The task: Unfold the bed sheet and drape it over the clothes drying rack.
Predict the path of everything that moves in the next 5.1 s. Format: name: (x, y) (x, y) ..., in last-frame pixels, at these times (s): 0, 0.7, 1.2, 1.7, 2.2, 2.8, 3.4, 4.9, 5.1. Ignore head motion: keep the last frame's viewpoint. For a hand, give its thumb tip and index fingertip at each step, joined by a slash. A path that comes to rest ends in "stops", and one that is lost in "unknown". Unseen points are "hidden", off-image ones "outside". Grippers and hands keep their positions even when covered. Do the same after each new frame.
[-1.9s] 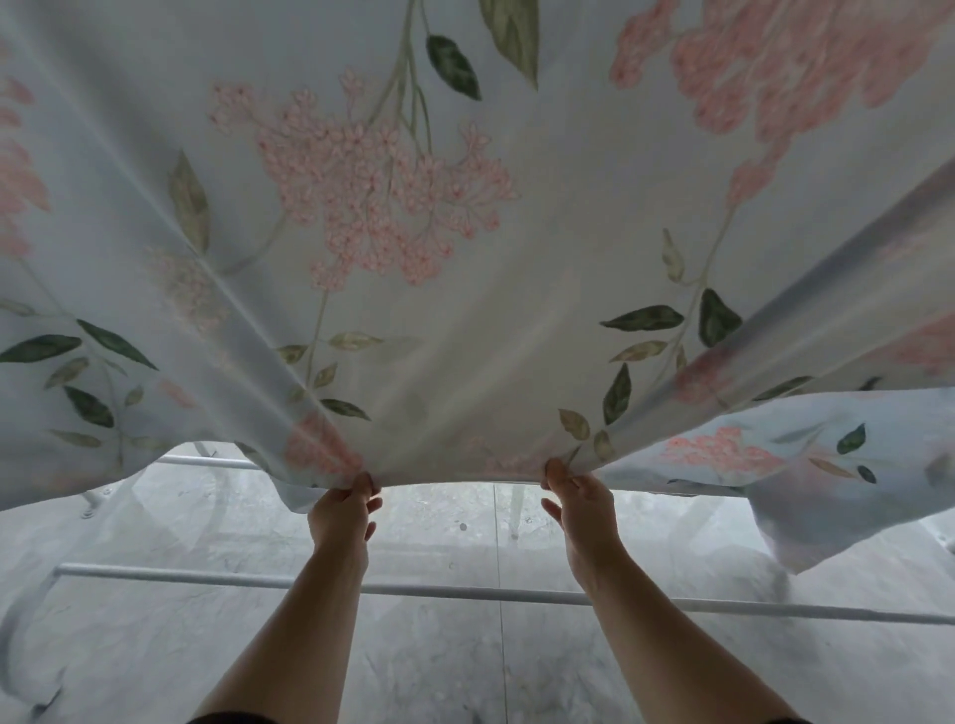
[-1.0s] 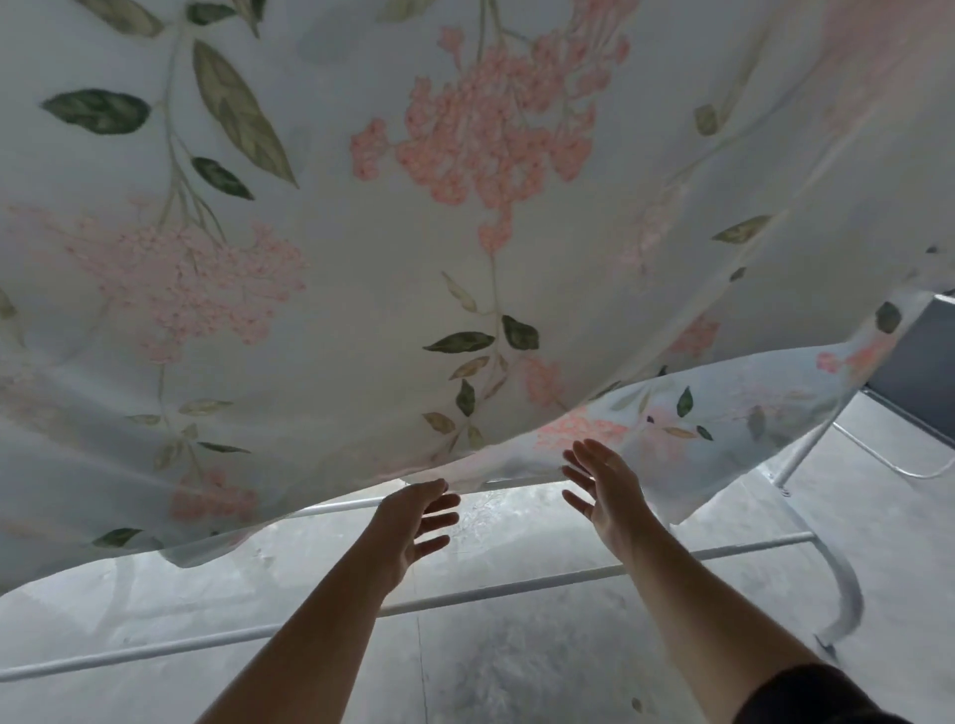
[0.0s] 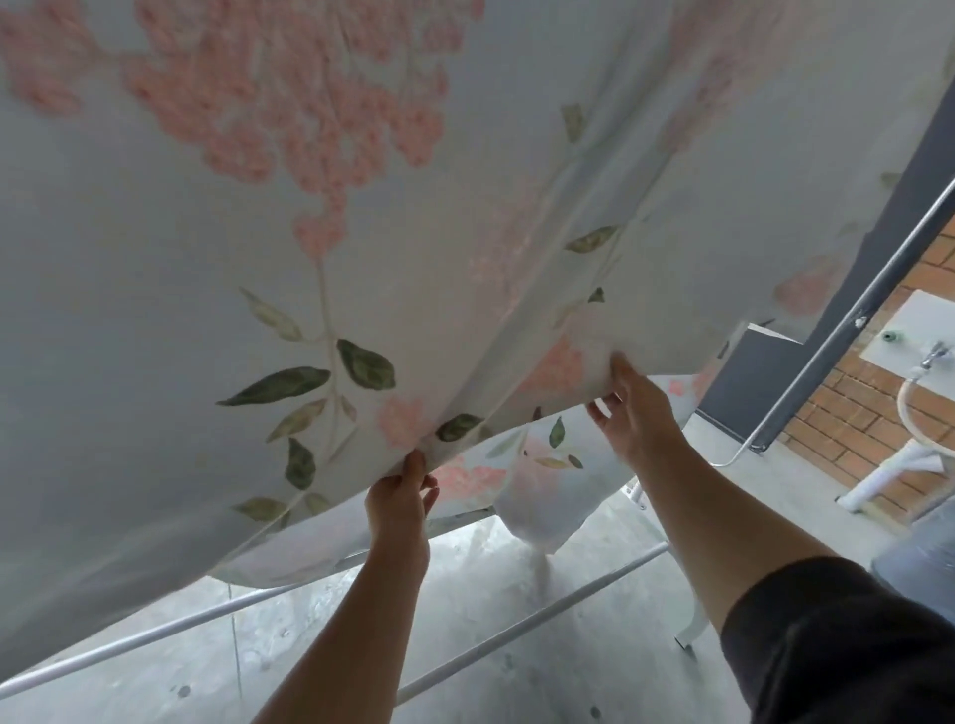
white floral bed sheet: (403, 269) (627, 222) (550, 308) (645, 295) (711, 284) (680, 314) (667, 334) hidden hidden
left hand: (420, 454)/(422, 459) (491, 464)/(489, 465) (408, 511)/(417, 514) (517, 460)/(490, 454) (623, 443)/(598, 443) (548, 489)/(545, 488) (546, 527)/(550, 537) unknown
right hand: (605, 358)/(601, 355) (630, 409)/(620, 411) (556, 454)/(566, 440) (653, 423)/(626, 416) (729, 408)/(725, 402) (708, 473)/(706, 470) (704, 512)/(705, 517) outside outside

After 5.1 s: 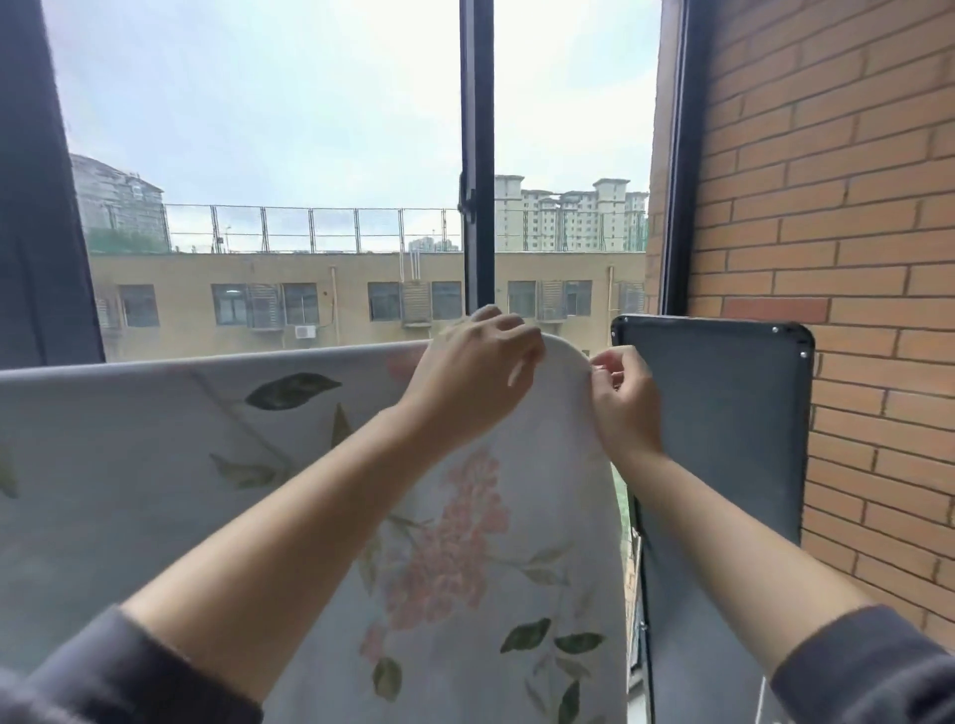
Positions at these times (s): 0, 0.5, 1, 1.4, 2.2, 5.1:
white floral bed sheet: (388, 545) (468, 540) (519, 547) (534, 558) (517, 592) (545, 480)
left hand: (530, 353)/(533, 358) (575, 327)/(539, 343) (581, 328)/(553, 349) (591, 340)/(565, 351) (615, 400)/(579, 398) (537, 339)/(505, 340)
right hand: (604, 371)/(592, 368) (583, 457)/(566, 511) (637, 407)/(617, 425) (625, 407)/(588, 405) (575, 551)/(577, 562) (756, 341)/(745, 344)

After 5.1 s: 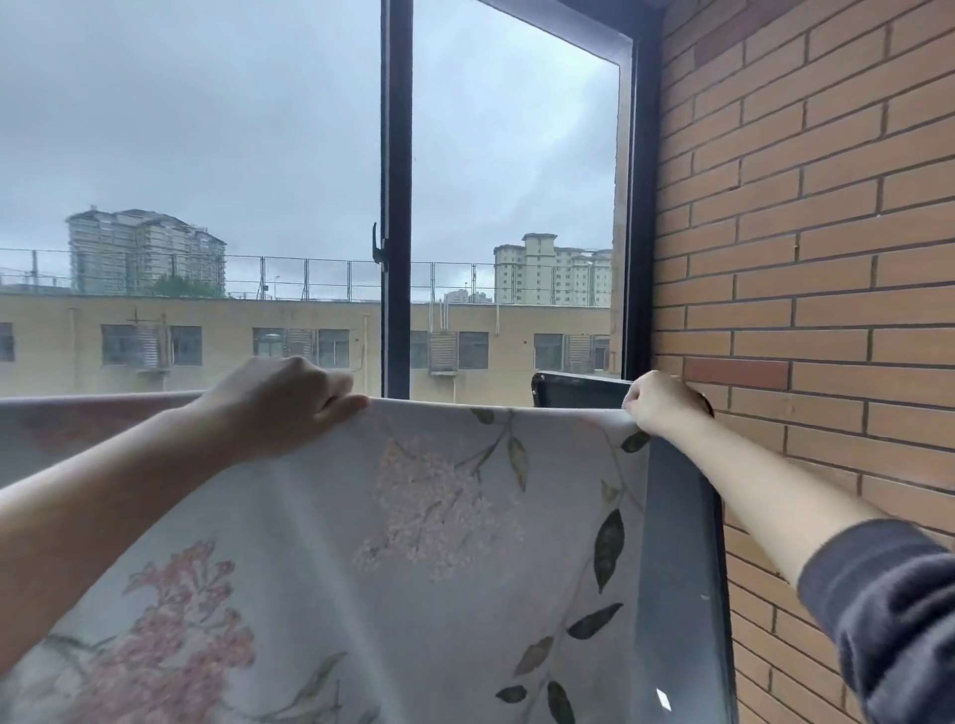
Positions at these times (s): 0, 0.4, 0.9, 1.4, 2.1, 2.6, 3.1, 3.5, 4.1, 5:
white floral bed sheet: (343, 567) (188, 586) outside outside outside hidden hidden hidden hidden hidden
left hand: (359, 397)/(334, 396) (210, 393)/(176, 413) outside outside outside outside unknown
right hand: (635, 409)/(623, 412) (467, 404)/(457, 400) (145, 370)/(213, 427) outside/(58, 416) outside outside outside outside outside unknown

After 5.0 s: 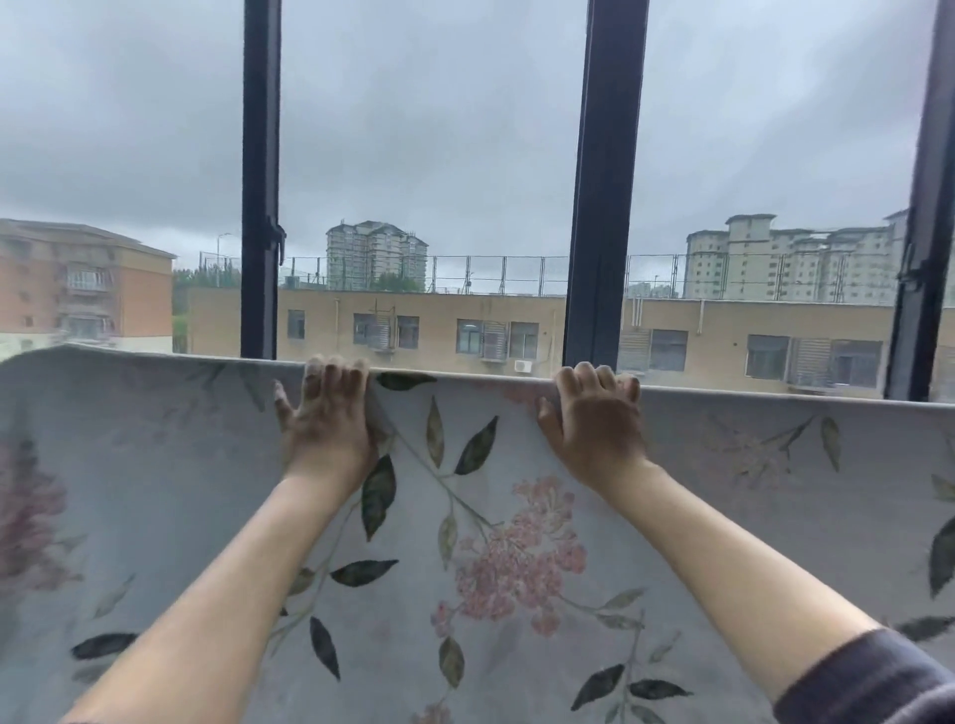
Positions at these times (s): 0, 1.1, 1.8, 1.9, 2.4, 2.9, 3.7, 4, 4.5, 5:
white floral bed sheet: (470, 552) (156, 544) (33, 578) outside outside outside outside outside outside outside
left hand: (357, 421)/(361, 359) (79, 393)/(127, 346) outside outside outside outside outside outside outside outside
right hand: (547, 397)/(565, 397) (173, 365)/(210, 372) outside/(20, 387) outside/(32, 385) outside/(28, 390) outside/(24, 395) (15, 334)/(54, 361) (50, 338)/(63, 360) (65, 337)/(76, 352) (16, 330)/(30, 364)

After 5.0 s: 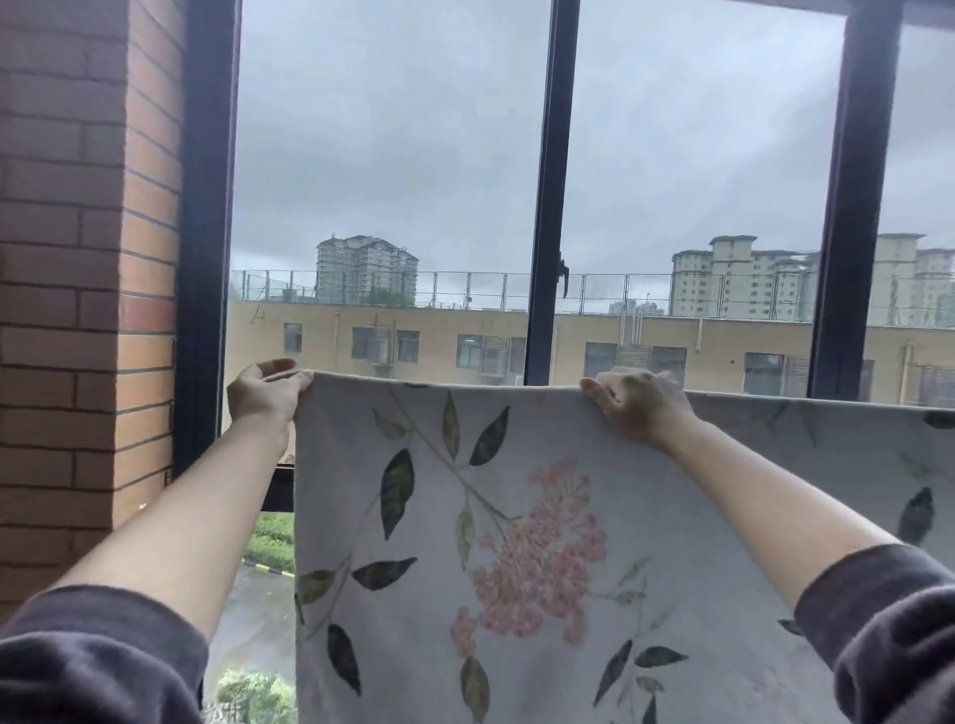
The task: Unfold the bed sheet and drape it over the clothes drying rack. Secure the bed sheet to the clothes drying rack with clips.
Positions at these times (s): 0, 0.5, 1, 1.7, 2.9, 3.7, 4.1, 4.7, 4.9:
white floral bed sheet: (575, 560) (664, 557) (697, 600) (709, 632) (603, 616) (646, 608) (684, 612) (762, 632) (794, 644)
large light blue plastic clip: hidden hidden (452, 632) (501, 671) (464, 582) outside outside outside outside
large light blue plastic clip: hidden hidden hidden hidden (464, 713) (464, 713) (464, 713) outside outside
left hand: (311, 371)/(294, 361) (388, 452)/(412, 420) (434, 541)/(453, 506) (498, 654)/(472, 583) (428, 599)/(469, 571) (465, 682)/(478, 675) outside/(509, 717) outside outside
right hand: (588, 373)/(608, 405) (436, 505)/(445, 490) (504, 515)/(489, 514) (558, 581)/(548, 562) (493, 596)/(516, 560) (532, 698)/outside (617, 703)/(614, 684) outside/(714, 721) outside

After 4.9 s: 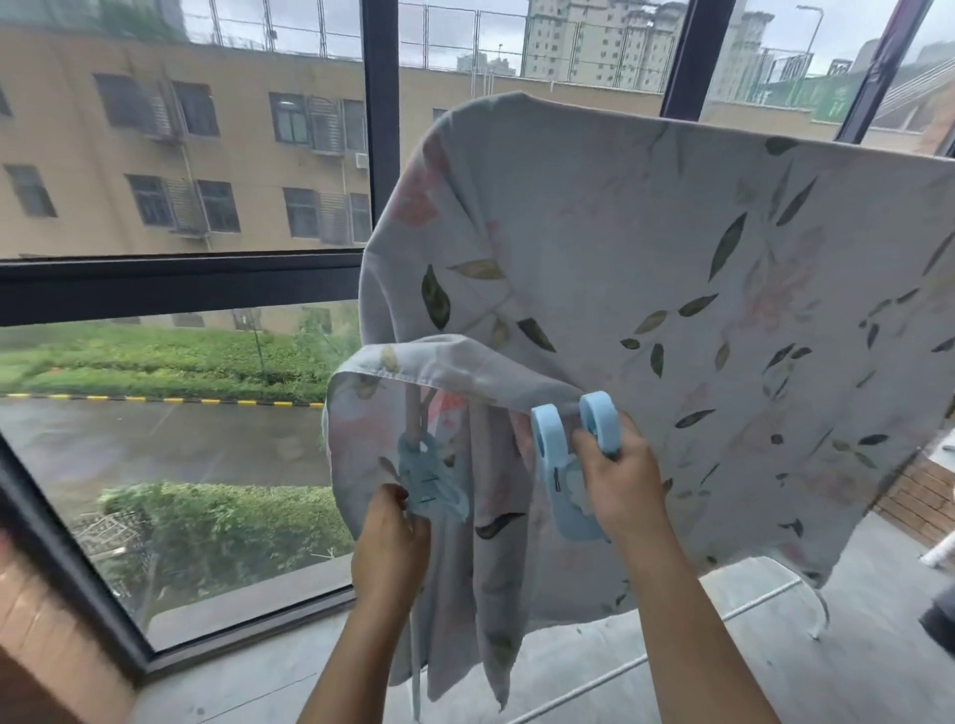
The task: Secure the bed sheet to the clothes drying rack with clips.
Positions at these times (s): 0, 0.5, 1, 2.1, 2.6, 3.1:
white floral bed sheet: (642, 343) (653, 367) (646, 374) hidden hidden (548, 369)
large light blue plastic clip: (569, 466) (562, 479) (539, 481) hidden hidden (326, 370)
large light blue plastic clip: (430, 478) (424, 484) (413, 471) hidden outside (148, 366)
left hand: (411, 518)/(403, 496) (447, 520)/(396, 486) (397, 501)/(374, 485) unknown
right hand: (578, 421)/(577, 414) (567, 437)/(561, 429) (543, 441)/(541, 443) unknown

